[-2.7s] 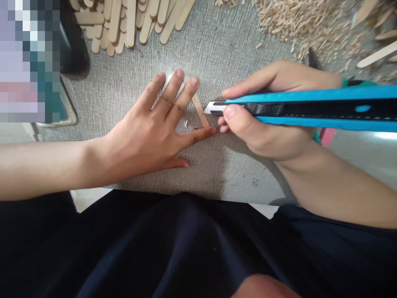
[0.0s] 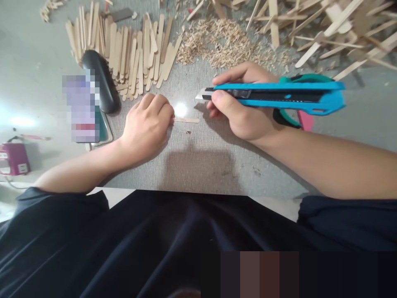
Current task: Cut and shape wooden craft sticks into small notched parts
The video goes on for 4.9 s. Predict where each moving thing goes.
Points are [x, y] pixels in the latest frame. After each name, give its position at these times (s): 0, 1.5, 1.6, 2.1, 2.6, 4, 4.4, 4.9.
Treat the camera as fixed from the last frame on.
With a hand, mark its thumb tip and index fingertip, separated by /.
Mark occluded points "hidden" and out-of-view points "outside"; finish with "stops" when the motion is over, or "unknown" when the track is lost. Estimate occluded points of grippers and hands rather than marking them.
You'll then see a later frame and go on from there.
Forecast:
blue utility knife: [276, 96] [253, 140] [252, 140] [251, 126] [246, 128] [251, 128] [249, 126] [249, 129]
narrow wooden craft stick: [184, 120] [181, 136] stops
left hand: [168, 115]/[169, 118] [176, 136]/[169, 136] [176, 136]/[170, 136] [173, 135]/[168, 137] [171, 135]/[170, 137] [175, 138]/[169, 139] stops
right hand: [208, 92]/[213, 87] [192, 145]/[188, 135] [191, 145]/[186, 137] [195, 142]/[187, 134] [194, 144]/[184, 134] [196, 141]/[184, 137] [197, 141]/[185, 137] [192, 146]/[180, 137]

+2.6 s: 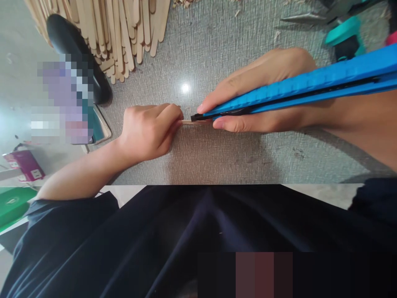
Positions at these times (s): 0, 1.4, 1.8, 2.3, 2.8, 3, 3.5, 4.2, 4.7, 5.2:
blue utility knife: [301, 89] [306, 89] [302, 85] [304, 91] [303, 92] [301, 90] [293, 100] [302, 96] [254, 158] [253, 161]
right hand: [210, 129]/[194, 117] [211, 124]/[194, 120] [212, 124]/[196, 121] [207, 131]/[189, 122] [211, 127]/[196, 125] [212, 127]/[199, 125] [207, 132]/[189, 124] [213, 127]/[197, 115] [213, 151]/[199, 148] [214, 148]/[195, 150]

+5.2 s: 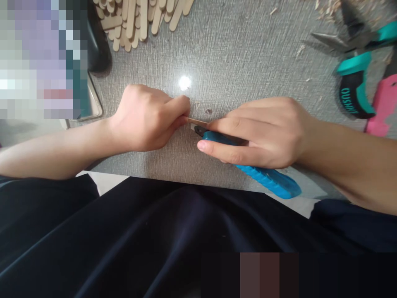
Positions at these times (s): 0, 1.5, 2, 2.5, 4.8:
blue utility knife: [251, 168] [251, 168] [262, 172] [261, 177] hidden
narrow wooden craft stick: [195, 122] [194, 120] [194, 120] [195, 121] [194, 114]
left hand: [182, 115]/[174, 115] [184, 118]/[173, 118] [180, 115]/[174, 118] [185, 117]/[174, 120] [177, 108]/[175, 114]
right hand: [214, 149]/[195, 147] [209, 144]/[192, 144] [206, 163]/[194, 136] [208, 151]/[196, 143] unknown

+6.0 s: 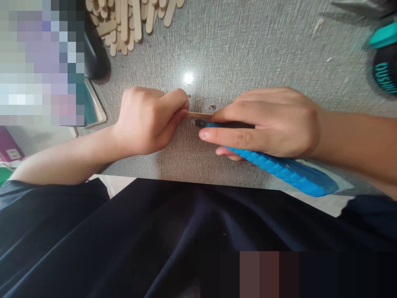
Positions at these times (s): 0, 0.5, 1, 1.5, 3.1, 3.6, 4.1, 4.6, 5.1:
blue utility knife: [272, 165] [271, 164] [272, 162] hidden hidden [265, 168] [268, 169] [263, 169] [273, 181]
right hand: [206, 140]/[204, 134] [204, 142]/[206, 136] [210, 142]/[190, 133] unknown

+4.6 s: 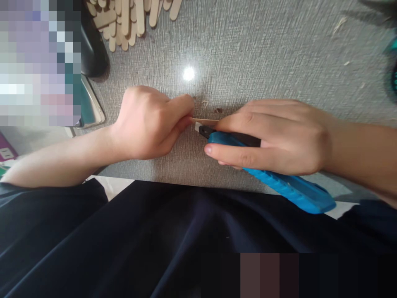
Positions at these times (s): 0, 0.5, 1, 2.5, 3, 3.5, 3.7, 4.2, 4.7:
blue utility knife: [270, 178] [282, 193] [293, 187] [286, 187] [335, 146] [332, 148] [332, 152] [328, 150] [321, 163]
narrow wooden craft stick: [201, 120] [202, 120] [203, 120] [198, 95] [209, 125] [210, 116] [210, 113] stops
left hand: [186, 119]/[176, 122] [192, 120]/[177, 124] [190, 121]/[176, 128] [181, 95]/[173, 105] [187, 131]/[180, 135] [187, 131]/[181, 135] [192, 128]/[186, 129] stops
right hand: [214, 146]/[209, 135] [223, 149]/[201, 150] [216, 147]/[212, 148] [233, 181]/[219, 167] [243, 125]/[222, 112] [237, 133]/[223, 121] [235, 128]/[220, 115] [234, 126]/[215, 114] [230, 129]/[212, 118]

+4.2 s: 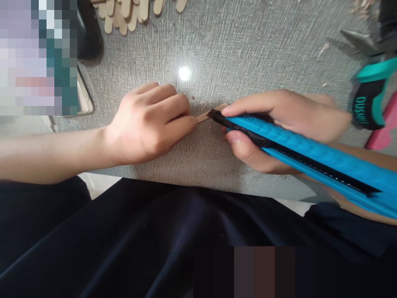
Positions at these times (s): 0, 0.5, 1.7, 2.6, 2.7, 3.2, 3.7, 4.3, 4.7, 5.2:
blue utility knife: [307, 159] [301, 170] [285, 181] [271, 177] [268, 178] [259, 188] [263, 184] [261, 182] [244, 184] [250, 177]
narrow wooden craft stick: [207, 115] [208, 113] [209, 114] [211, 114] [210, 114] [209, 115] [210, 114] [209, 114] [210, 105] [215, 96]
left hand: [190, 128]/[180, 125] [189, 127]/[180, 126] [188, 123]/[174, 126] [189, 120]/[175, 130] [190, 119]/[175, 130] [190, 120]/[174, 133] [189, 123]/[173, 132] [186, 121]/[172, 132] [185, 120]/[175, 134] [193, 125]/[186, 118]
right hand: [229, 129]/[212, 116] [224, 132]/[209, 120] [221, 143]/[216, 133] [212, 140]/[209, 130] [210, 141]/[208, 131] [210, 141]/[198, 136] [213, 144]/[207, 137] [210, 143]/[204, 138] [211, 139]/[201, 129] [216, 135]/[201, 131]

